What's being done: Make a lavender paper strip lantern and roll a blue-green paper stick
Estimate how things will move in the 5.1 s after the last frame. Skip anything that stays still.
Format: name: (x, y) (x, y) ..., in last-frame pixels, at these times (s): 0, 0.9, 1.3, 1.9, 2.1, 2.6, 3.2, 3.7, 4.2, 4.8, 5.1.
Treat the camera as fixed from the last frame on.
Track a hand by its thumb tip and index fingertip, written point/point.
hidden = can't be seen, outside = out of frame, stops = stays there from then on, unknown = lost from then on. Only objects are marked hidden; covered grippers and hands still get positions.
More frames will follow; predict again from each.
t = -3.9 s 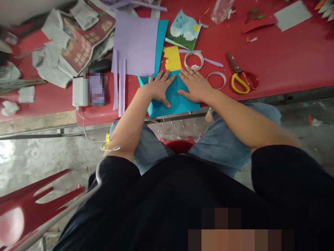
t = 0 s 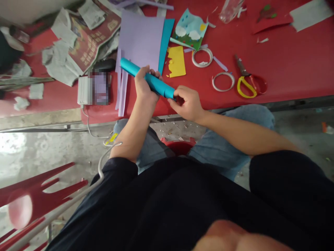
blue-green paper sheet: (150, 79) (137, 79) (147, 79) (154, 82) (151, 83) (144, 81) (139, 75) (144, 78) (131, 74) (154, 84) (168, 95)
left hand: (148, 65)/(148, 71) (104, 48)/(114, 55) (130, 56)/(132, 62) (160, 72)/(161, 81) (155, 71)/(153, 79) (122, 55)/(122, 61) (95, 67)/(116, 64) (96, 68)/(113, 68) (92, 53)/(112, 64) (151, 58)/(153, 87) (182, 92)/(172, 105)
right hand: (171, 100)/(175, 102) (179, 101)/(180, 93) (174, 99)/(179, 95) (171, 97)/(176, 96) (173, 100)/(175, 99) (182, 100)/(184, 98) (176, 88)/(183, 91) (182, 97)/(185, 101) (177, 103)/(181, 97) (184, 112)/(181, 102) (190, 118)/(182, 79)

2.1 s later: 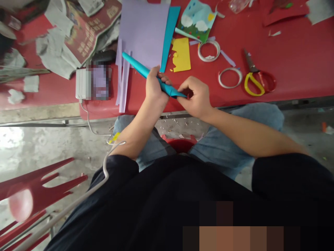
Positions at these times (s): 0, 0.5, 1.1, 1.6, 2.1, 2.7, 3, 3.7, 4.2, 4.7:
blue-green paper sheet: (154, 77) (147, 74) (142, 68) (147, 72) (133, 66) (159, 78) (174, 90) (199, 94) (174, 80) (169, 59)
left hand: (158, 64)/(156, 73) (123, 45)/(123, 51) (93, 58)/(117, 55) (95, 59)/(113, 60) (90, 41)/(113, 55) (157, 47)/(158, 81) (190, 87)/(177, 102) (206, 82)/(208, 89) (162, 57)/(172, 61) (186, 70)/(174, 62)
right hand: (177, 96)/(179, 95) (187, 96)/(190, 94) (183, 82)/(188, 87) (189, 93)/(192, 97) (181, 99)/(186, 93) (190, 109)/(186, 98) (199, 115)/(195, 71) (204, 71)/(205, 52) (177, 102)/(183, 78) (185, 85)/(194, 67)

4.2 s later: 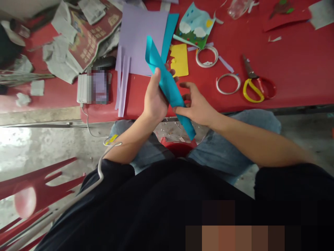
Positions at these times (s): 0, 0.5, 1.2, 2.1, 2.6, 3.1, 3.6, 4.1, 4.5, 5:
blue-green paper sheet: (169, 88) (162, 68) (222, 56) (232, 92) (242, 79) (175, 78) (180, 95) stops
left hand: (156, 67)/(167, 70) (178, 80)/(168, 71) (178, 92)/(172, 89) (190, 121)/(191, 116) (191, 129)/(191, 125) (175, 97)/(176, 95) (179, 100)/(181, 97) (176, 94)/(173, 97) (176, 92)/(173, 92) (179, 96)/(175, 94)
right hand: (172, 108)/(179, 85) (179, 94)/(189, 76) (195, 87)/(188, 81) unknown

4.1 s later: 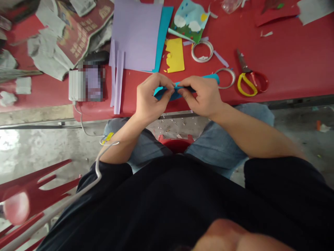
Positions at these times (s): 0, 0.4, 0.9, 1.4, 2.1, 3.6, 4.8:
blue-green paper sheet: (178, 89) (178, 89) (178, 90) (176, 94) (175, 96) (174, 97) (171, 96)
left hand: (173, 86)/(170, 90) (173, 84)/(170, 85) (176, 89)/(172, 87) (174, 89)/(173, 88) (175, 92)/(175, 90) (175, 88)/(172, 87) (171, 93)/(171, 94)

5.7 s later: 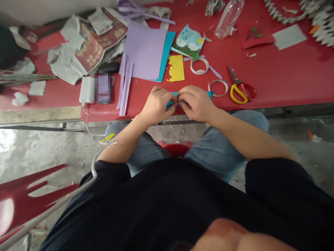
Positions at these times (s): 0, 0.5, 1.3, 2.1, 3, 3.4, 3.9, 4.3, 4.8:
blue-green paper sheet: (178, 98) (188, 124) (185, 131) (185, 124) outside (171, 53) (174, 59) stops
left hand: (174, 104)/(174, 104) (190, 114)/(184, 114) (181, 126)/(181, 126) (175, 128)/(175, 128) (177, 39)/(173, 42) (170, 57)/(170, 58) (174, 55)/(176, 56) (173, 54)/(172, 58) (173, 55)/(172, 58)
right hand: (181, 104)/(179, 104) (188, 116)/(191, 117) (186, 128)/(186, 129) (180, 129)/(176, 128) (188, 26)/(183, 21) (176, 55)/(176, 56) (178, 51)/(180, 58) (178, 51)/(177, 56) (177, 54)/(175, 57)

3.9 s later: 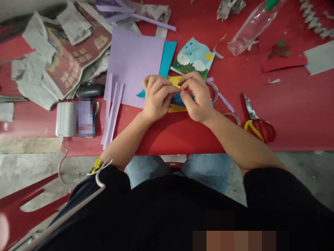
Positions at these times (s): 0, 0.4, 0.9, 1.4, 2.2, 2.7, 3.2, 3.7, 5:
blue-green paper sheet: (175, 98) (176, 95) (178, 93) (179, 92) (177, 92) (177, 91) (177, 92) (176, 90) (175, 87)
left hand: (174, 93)/(177, 91) (173, 90)/(171, 90) (173, 89)/(172, 90) (173, 91)/(175, 90) (175, 93)/(175, 94) (174, 90)/(172, 91) (173, 89)/(171, 91) (174, 88)/(169, 92) (171, 89)/(172, 90)
right hand: (181, 91)/(182, 95) (179, 90)/(178, 91) (179, 91)/(176, 89) (180, 91)/(176, 91) (180, 90)/(179, 94) (178, 91)/(176, 92) stops

